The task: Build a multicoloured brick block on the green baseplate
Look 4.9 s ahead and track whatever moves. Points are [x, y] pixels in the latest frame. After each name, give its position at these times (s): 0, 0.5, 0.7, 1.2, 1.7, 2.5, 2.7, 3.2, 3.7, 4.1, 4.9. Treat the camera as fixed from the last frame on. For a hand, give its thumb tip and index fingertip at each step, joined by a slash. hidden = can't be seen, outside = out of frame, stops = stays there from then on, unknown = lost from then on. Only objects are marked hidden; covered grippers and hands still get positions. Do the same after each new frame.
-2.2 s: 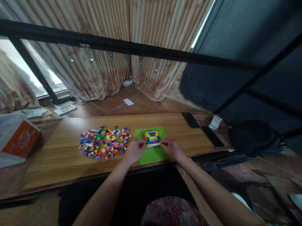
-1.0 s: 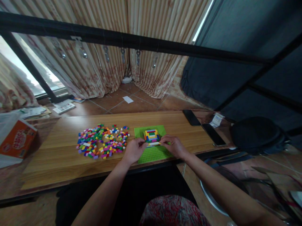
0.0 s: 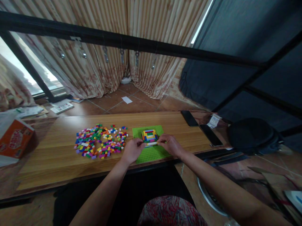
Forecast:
small orange brick: hidden hidden hidden hidden hidden hidden hidden hidden [122, 134] [131, 135] [146, 138]
left hand: [145, 144]/[145, 145] [143, 143]/[144, 146] [142, 141]/[143, 147] [145, 143]/[144, 142] [141, 138]/[142, 139] [73, 123]/[77, 123] [74, 124]/[77, 122] [85, 122]/[85, 121] [96, 122]/[96, 121] [121, 128]/[122, 128] [141, 140]/[144, 142]
right hand: [158, 143]/[157, 145] [161, 140]/[160, 137] [163, 136]/[162, 137] [156, 141]/[156, 140] [158, 136]/[159, 135] [110, 134]/[107, 136] [110, 136]/[107, 136] [108, 138]/[106, 139] [124, 137]/[120, 135] [164, 135]/[164, 140] [148, 139]/[146, 140]

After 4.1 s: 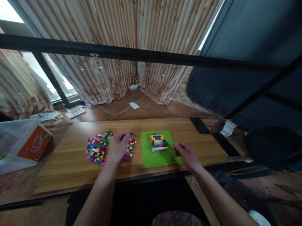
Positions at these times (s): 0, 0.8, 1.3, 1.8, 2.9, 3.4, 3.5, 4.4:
small orange brick: [140, 143] [155, 146] [155, 144] hidden hidden hidden hidden hidden
left hand: [130, 136]/[131, 135] [150, 148]/[153, 150] [151, 149]/[156, 147] [152, 150]/[156, 146] [143, 145]/[146, 142] [103, 131]/[105, 127] [101, 131]/[103, 128] [105, 131]/[107, 128]
right hand: [174, 144]/[174, 149] [157, 147]/[155, 148] [156, 145]/[155, 145] [162, 139]/[161, 139] [173, 133]/[173, 131] [147, 165]/[144, 163] [141, 165]/[137, 162] [129, 157]/[127, 158]

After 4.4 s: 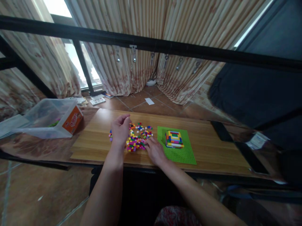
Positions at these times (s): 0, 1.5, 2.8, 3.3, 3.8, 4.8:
left hand: [130, 118]/[131, 116] [161, 138]/[163, 140] [178, 151]/[181, 146] [179, 151]/[180, 144] [178, 152]/[179, 145] [181, 155]/[181, 142]
right hand: [146, 146]/[144, 147] [183, 143]/[179, 143] [183, 143]/[180, 142] stops

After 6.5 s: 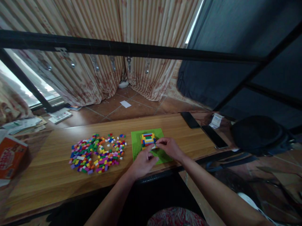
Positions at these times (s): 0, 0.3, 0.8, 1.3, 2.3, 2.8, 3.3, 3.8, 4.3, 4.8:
small magenta brick: hidden hidden hidden hidden hidden hidden hidden [124, 151] [155, 142] [151, 144]
left hand: [158, 158]/[157, 146] [157, 158]/[156, 146] [153, 153]/[155, 146] [123, 141]/[123, 134] [73, 140]/[76, 136] [75, 140]/[78, 136] [80, 138]/[82, 134] [112, 140]/[112, 136] [143, 151]/[146, 148] [147, 155]/[151, 148]
right hand: [157, 145]/[156, 145] [155, 145]/[156, 145] [155, 146]/[156, 144] [158, 143]/[161, 144] [103, 165]/[102, 166] [111, 156]/[110, 157] [108, 156]/[109, 153] [124, 151]/[123, 152] [156, 143]/[154, 141] [154, 145]/[150, 144]

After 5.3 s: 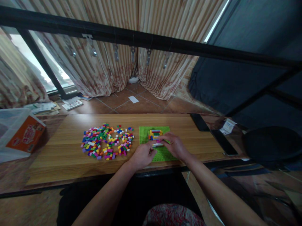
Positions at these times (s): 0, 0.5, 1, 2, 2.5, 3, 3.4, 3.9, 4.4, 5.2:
small red brick: hidden hidden hidden hidden hidden [123, 140] [153, 139] [153, 140] [155, 141] [156, 140]
left hand: [155, 151]/[159, 143] [155, 150]/[158, 145] [156, 151]/[160, 145] [133, 133]/[134, 128] [111, 126]/[112, 123] [117, 129]/[117, 126] [146, 143]/[149, 139] [151, 143]/[154, 144] [154, 142]/[156, 144] [154, 142]/[155, 143]
right hand: [161, 141]/[156, 140] [160, 141]/[157, 141] [163, 138]/[163, 137] [164, 138]/[165, 136] [127, 142]/[122, 141] [124, 142]/[123, 143] [153, 138]/[152, 139] [160, 136]/[157, 138] [169, 139]/[168, 139] [158, 139]/[162, 136]

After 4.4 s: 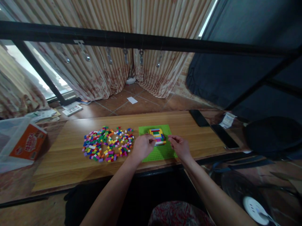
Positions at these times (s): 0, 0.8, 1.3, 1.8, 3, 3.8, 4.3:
left hand: [153, 141]/[156, 143] [154, 141]/[155, 143] [154, 141]/[155, 142] [151, 140]/[152, 142] [90, 132]/[96, 131] [81, 134]/[87, 133] [83, 135]/[89, 135]
right hand: [168, 138]/[168, 137] [158, 138]/[162, 135] [157, 140]/[161, 134] [156, 138]/[161, 134] [125, 163]/[123, 159] [117, 153]/[114, 150] [114, 152]/[111, 151]

